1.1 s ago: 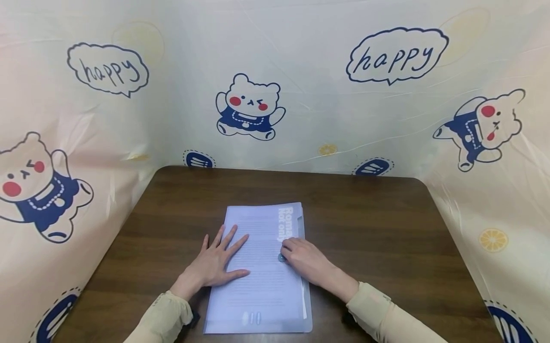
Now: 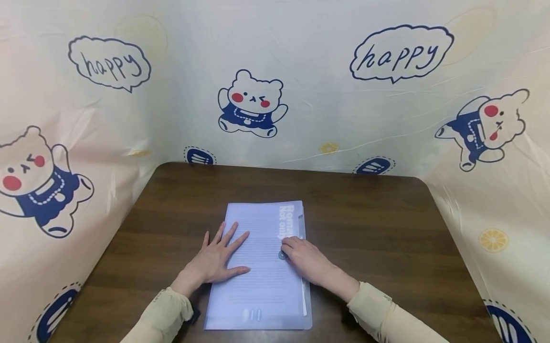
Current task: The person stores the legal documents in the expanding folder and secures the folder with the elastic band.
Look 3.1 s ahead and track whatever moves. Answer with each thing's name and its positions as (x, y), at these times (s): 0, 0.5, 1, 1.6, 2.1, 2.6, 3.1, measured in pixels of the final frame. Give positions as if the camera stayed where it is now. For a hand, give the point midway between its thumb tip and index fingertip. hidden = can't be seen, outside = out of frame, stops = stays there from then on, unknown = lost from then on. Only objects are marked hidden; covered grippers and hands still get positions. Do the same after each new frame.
gray elastic band: hidden hidden (283, 250) (284, 249) (288, 254) (291, 254) (296, 255)
right hand: (276, 253) (274, 255) (275, 257) (275, 256) (276, 255) (285, 255) (296, 258)

